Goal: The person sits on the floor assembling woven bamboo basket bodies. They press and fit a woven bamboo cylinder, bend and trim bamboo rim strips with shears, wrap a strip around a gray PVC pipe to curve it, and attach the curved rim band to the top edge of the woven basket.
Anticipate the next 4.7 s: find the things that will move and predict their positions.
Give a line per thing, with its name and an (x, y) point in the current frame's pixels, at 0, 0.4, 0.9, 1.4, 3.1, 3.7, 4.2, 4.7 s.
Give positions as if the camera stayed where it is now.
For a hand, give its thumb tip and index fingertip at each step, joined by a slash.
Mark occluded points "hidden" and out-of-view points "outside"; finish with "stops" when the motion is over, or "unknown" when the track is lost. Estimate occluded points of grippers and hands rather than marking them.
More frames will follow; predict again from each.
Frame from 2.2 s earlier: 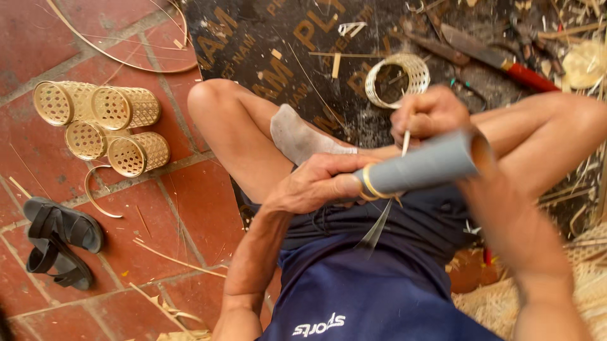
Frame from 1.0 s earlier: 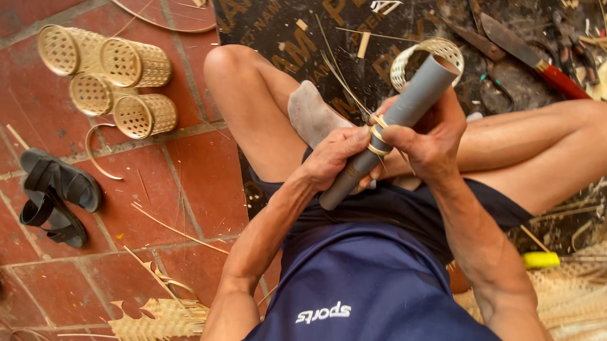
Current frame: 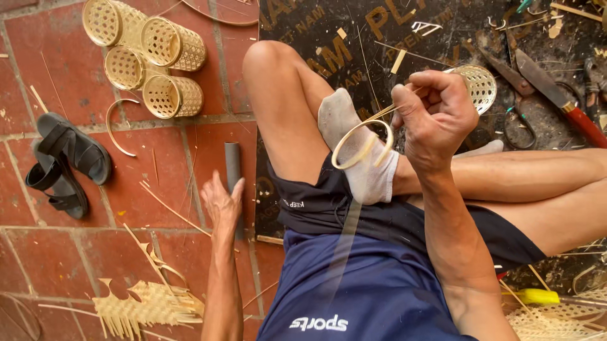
bamboo rim strip: (362, 142) (348, 127) (305, 150) (380, 182) (408, 172) (397, 202) (393, 220) (404, 221)
dark metal cutting pliers: (596, 83) (596, 83) (596, 83) (596, 83) hidden (457, 217) (450, 222) (445, 221)
left hand: (241, 175)/(222, 166) (331, 148)/(336, 135) (335, 146)/(335, 143) (378, 217)/(384, 219) (402, 159)/(411, 153) (410, 168)/(425, 166) (411, 179)/(422, 179) (417, 180)/(430, 177)
right hand: (399, 88)/(413, 84) (406, 98)/(407, 84) (371, 158)/(383, 148) (430, 153)/(406, 118) (593, 96)/(603, 79) (477, 241)/(457, 193) (457, 247)/(445, 203) (443, 233)/(444, 199)

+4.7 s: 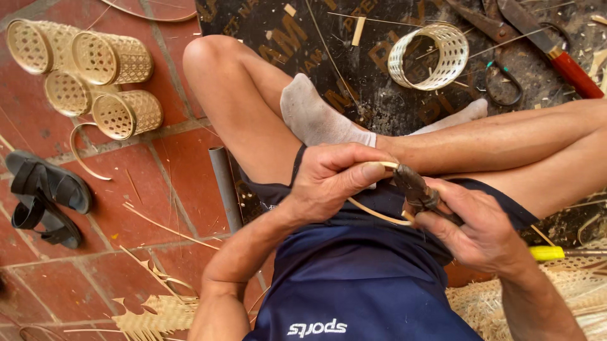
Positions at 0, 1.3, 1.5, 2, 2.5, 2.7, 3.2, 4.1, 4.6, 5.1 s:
bamboo rim strip: (372, 212) (372, 234) (374, 239) (377, 244) (381, 239) (387, 240) (378, 248) (349, 194) (385, 199) (326, 144)
dark metal cutting pliers: (425, 197) (421, 193) (419, 203) (418, 212) (414, 215) (414, 213) (410, 209) (512, 126) (570, 79) (570, 79)
left hand: (380, 166)/(393, 160) (358, 171)/(374, 148) (367, 181)/(380, 165) (367, 193)/(384, 172) (364, 192)/(377, 177) (366, 192)/(380, 176) (361, 193)/(381, 175) (328, 139)/(327, 131) (360, 143)/(355, 141) (321, 114)/(320, 107)
right hand: (419, 214)/(415, 178) (427, 215)/(405, 184) (423, 231)/(407, 217) (421, 235)/(404, 219) (413, 238)/(405, 218) (413, 237)/(406, 216) (418, 235)/(409, 214) (533, 93)/(545, 68) (440, 61)/(464, 33) (441, 35)/(443, 45)

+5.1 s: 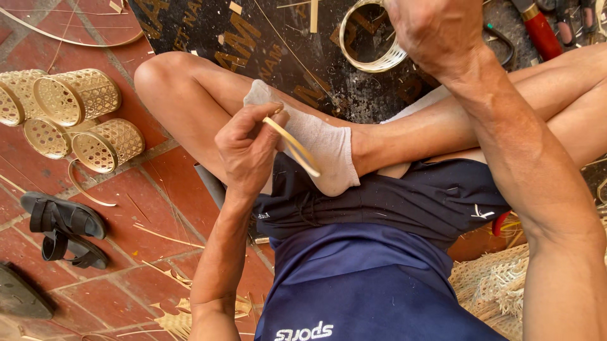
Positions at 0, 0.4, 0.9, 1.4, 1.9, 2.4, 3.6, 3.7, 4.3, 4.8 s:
bamboo rim strip: (294, 147) (319, 47) (355, 45) (373, 62) (385, 99) (367, 47) (363, 30) (364, 31) (367, 26) (367, 25)
open woven bamboo cylinder: (374, 35) (371, 37) (375, 33) (367, 67) (367, 67) (367, 67) (367, 57) (367, 57) (370, 54) (369, 50)
left hand: (282, 117)/(281, 110) (295, 128)/(295, 119) (330, 137)/(327, 123) (341, 144)/(352, 128) (349, 163)/(362, 149) (362, 126)/(367, 111) (363, 95)/(369, 88) (364, 94)/(366, 89) (354, 99)/(359, 91) (355, 95)/(351, 89)
right hand: (402, 0)/(406, 13) (416, 20)/(420, 47) (412, 23)/(412, 19) (418, 132)/(403, 116) (403, 172)/(393, 162) (401, 119)/(393, 106) (395, 100)/(389, 94) (396, 100)/(389, 95) (394, 94)/(393, 91) (374, 89)/(386, 80)

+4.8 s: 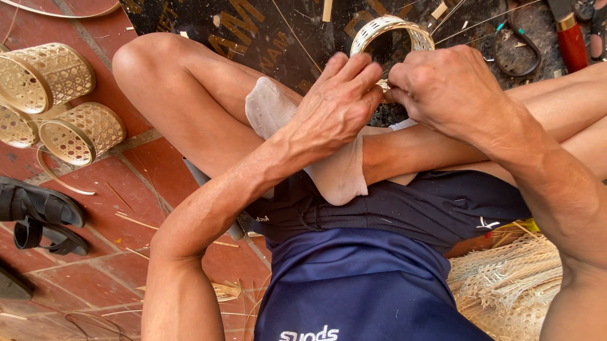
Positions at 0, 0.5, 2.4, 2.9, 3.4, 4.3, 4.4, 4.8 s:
bamboo rim strip: (392, 25) (394, 27) hidden (366, 59) (379, 112) (360, 180) (359, 177) (365, 193)
open woven bamboo cylinder: (392, 55) (391, 57) (392, 73) (396, 87) (393, 84) (349, 169) (346, 166) (352, 166)
left hand: (371, 103)/(367, 95) (368, 107)/(361, 101) (370, 101)/(379, 94) (359, 105)/(365, 89) (363, 87)/(359, 49) (320, 233)/(327, 213) (320, 231)/(325, 211) (321, 228)/(326, 210)
right hand: (391, 95)/(405, 88) (417, 92)/(416, 88) unknown

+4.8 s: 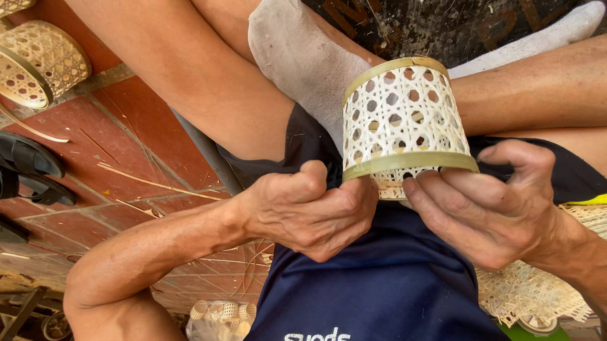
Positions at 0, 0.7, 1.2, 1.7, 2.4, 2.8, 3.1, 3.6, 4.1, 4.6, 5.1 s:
bamboo rim strip: (411, 161) (410, 146) (408, 131) (426, 166) (417, 158) (408, 128) (404, 141) (399, 109) (392, 76) (394, 80) (398, 74)
open woven bamboo cylinder: (404, 125) (404, 124) (399, 123) (411, 132) (402, 127) (398, 117) (396, 121) (396, 111) (390, 101) (395, 103) (395, 102)
left hand: (348, 204)/(357, 182) (348, 207)/(355, 191) (351, 213)/(366, 190) (357, 232)/(362, 206) (357, 219)/(368, 200) (357, 208)/(375, 183) (352, 213)/(371, 186) (353, 198)/(370, 173) (367, 179)/(387, 152) (369, 171)/(376, 155) (371, 182)/(372, 172)
right hand: (418, 197)/(413, 185) (415, 207)/(408, 189) (418, 203)/(407, 175) (421, 214)/(414, 177) (429, 197)/(404, 169) (432, 190)/(420, 170) (425, 204)/(417, 184) (425, 189)/(409, 168) (424, 168)/(411, 144) (426, 168)/(429, 152) (431, 157)/(430, 147)

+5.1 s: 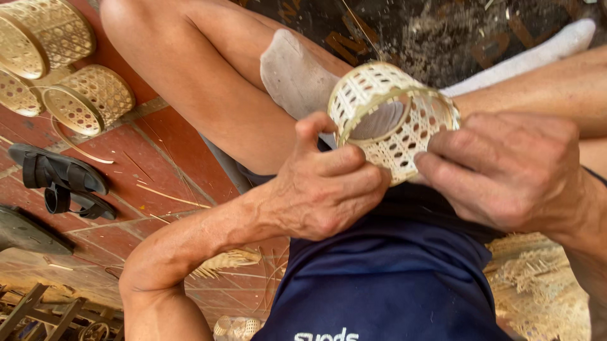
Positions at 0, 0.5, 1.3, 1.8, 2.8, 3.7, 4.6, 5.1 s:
bamboo rim strip: (394, 94) (392, 93) (398, 104) (383, 75) outside outside (525, 141) outside
open woven bamboo cylinder: (393, 119) (391, 118) (394, 127) (390, 118) outside outside (548, 84) (469, 27)
left hand: (374, 194)/(374, 185) (362, 191)/(373, 177) (363, 198)/(368, 188) (361, 173)/(373, 164) (466, 61)/(455, 51) (459, 70)/(458, 59) (424, 192)/(436, 196) (418, 104)/(423, 90)
right hand: (431, 170)/(428, 160) (421, 181)/(410, 164) (413, 192)/(409, 176) (436, 153)/(415, 134) (534, 1)/outside (518, 18)/outside (593, 169)/outside (506, 45)/outside

